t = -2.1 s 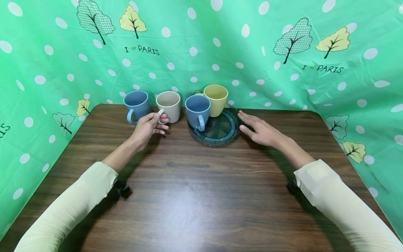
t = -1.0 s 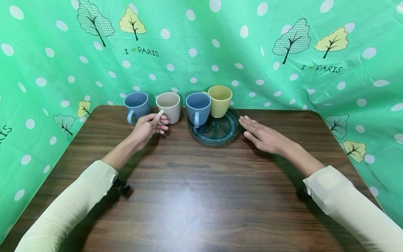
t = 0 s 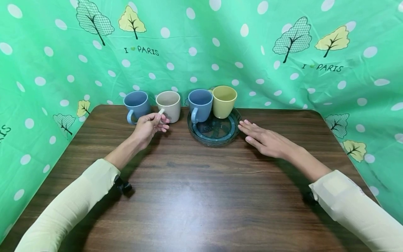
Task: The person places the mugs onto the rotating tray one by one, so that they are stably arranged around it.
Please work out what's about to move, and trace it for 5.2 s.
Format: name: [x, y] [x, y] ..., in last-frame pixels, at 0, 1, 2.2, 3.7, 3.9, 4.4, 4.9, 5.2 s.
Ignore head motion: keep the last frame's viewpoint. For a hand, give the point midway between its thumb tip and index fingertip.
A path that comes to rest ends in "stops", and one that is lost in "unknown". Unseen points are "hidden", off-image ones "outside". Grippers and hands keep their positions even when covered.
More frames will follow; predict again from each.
beige mug: [168, 106] [165, 104] [172, 108] [194, 112] [196, 112] [199, 114] stops
left hand: [169, 117] [167, 115] [175, 123] [197, 129] [200, 129] [203, 129] [206, 132] [207, 130]
right hand: [249, 133] [247, 137] [246, 140] stops

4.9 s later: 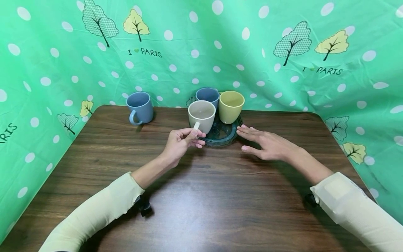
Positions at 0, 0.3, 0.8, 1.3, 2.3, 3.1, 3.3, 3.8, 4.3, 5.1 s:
left hand: [207, 132] [208, 131] [211, 130] [212, 129] [201, 129] [167, 127] [161, 127] [149, 124] [141, 122] [131, 118]
right hand: [246, 140] [246, 141] [245, 142] [244, 143] [251, 134] [252, 133] [252, 133] [251, 135] [250, 138] unknown

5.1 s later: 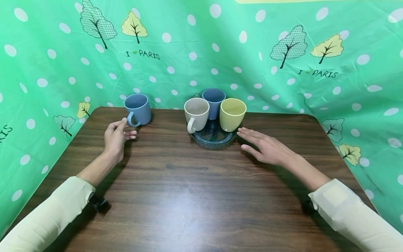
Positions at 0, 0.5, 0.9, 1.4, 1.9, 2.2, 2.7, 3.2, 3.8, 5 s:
blue mug: [137, 109] [137, 109] [137, 109] [138, 109] [138, 109] [139, 111] [141, 112] [148, 115] [156, 121] [167, 130]
left hand: [129, 119] [134, 118] [134, 116] [138, 116] [139, 118] [139, 120] [141, 122] [147, 127] [154, 136] [165, 149]

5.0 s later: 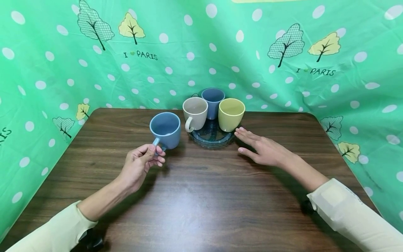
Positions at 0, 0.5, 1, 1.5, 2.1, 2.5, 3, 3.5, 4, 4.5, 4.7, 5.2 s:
blue mug: [166, 130] [171, 135] [181, 136] [187, 135] [197, 134] [201, 129] [203, 127] [206, 124] [209, 122] [211, 123] stops
left hand: [164, 150] [169, 154] [176, 158] [182, 157] [191, 154] [197, 150] [199, 147] [203, 143] [206, 139] stops

